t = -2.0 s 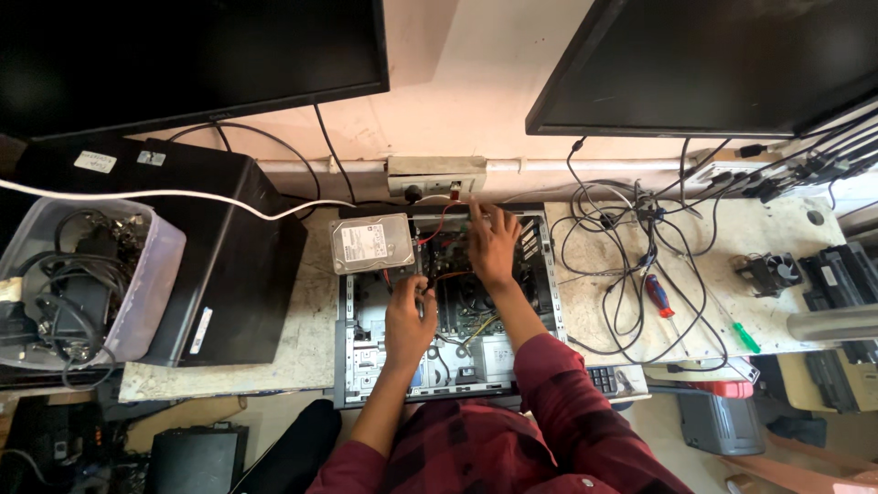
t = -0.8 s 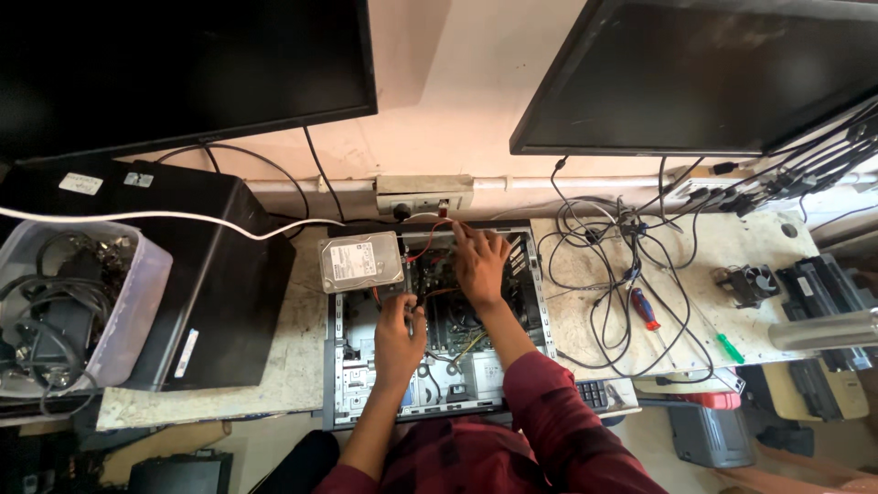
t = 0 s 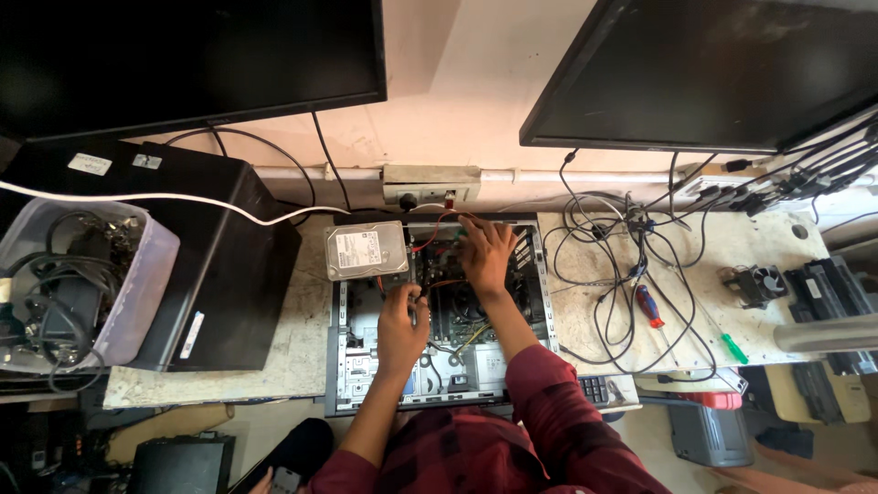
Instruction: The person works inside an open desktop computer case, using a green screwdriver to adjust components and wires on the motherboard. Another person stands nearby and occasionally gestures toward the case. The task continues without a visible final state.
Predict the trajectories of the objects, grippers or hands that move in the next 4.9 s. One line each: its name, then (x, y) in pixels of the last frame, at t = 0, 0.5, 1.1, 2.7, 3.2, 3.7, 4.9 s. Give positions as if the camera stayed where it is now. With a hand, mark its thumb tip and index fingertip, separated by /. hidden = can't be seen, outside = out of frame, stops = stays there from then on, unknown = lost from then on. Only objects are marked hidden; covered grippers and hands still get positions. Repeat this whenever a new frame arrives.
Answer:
right hand: (467, 240)/(460, 218) (470, 237)/(465, 218) (470, 236)/(466, 219) (622, 369)/(649, 371) (532, 358)/(571, 337) (555, 352)/(577, 344) (530, 370)/(540, 333)

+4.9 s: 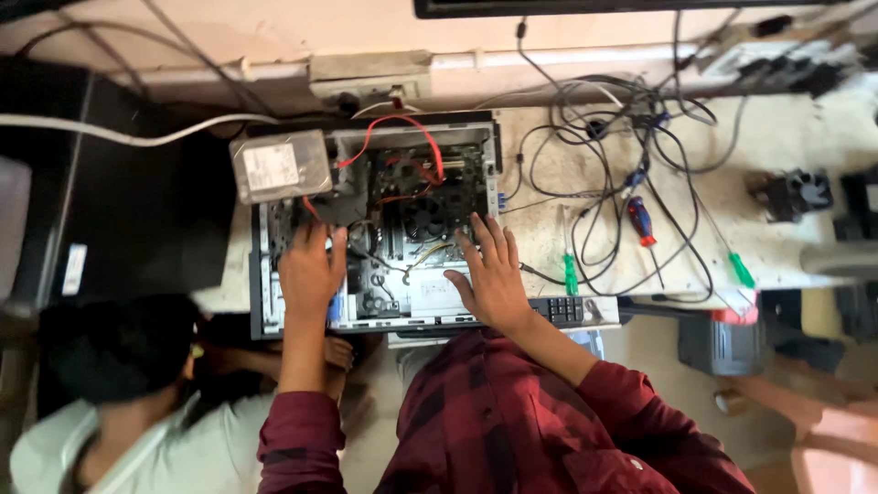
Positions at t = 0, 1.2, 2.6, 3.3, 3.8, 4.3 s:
left hand: (345, 232)/(329, 226) (358, 215)/(348, 229) (318, 258)/(317, 257) (317, 259)/(319, 259) (313, 256)/(312, 259) (312, 258)/(312, 260)
right hand: (447, 272)/(459, 231) (458, 277)/(458, 263) (407, 249)/(403, 242) (393, 256)/(390, 250) (377, 252)/(374, 250) (369, 253)/(368, 251)

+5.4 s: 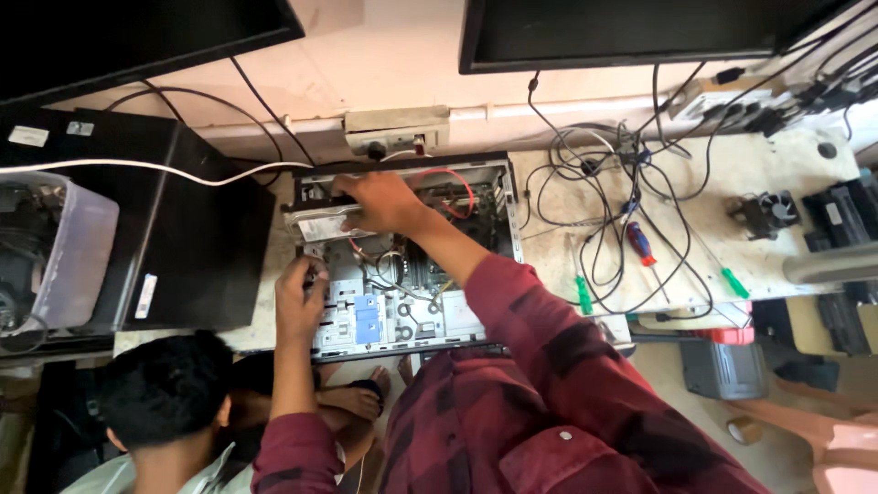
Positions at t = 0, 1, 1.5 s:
silver hard drive: (329, 220) (392, 272) (393, 274)
left hand: (324, 273)/(320, 271) (341, 277)/(343, 269) (338, 280)/(340, 282)
right hand: (349, 228)/(342, 191) (407, 285)/(412, 258) (409, 286)/(413, 261)

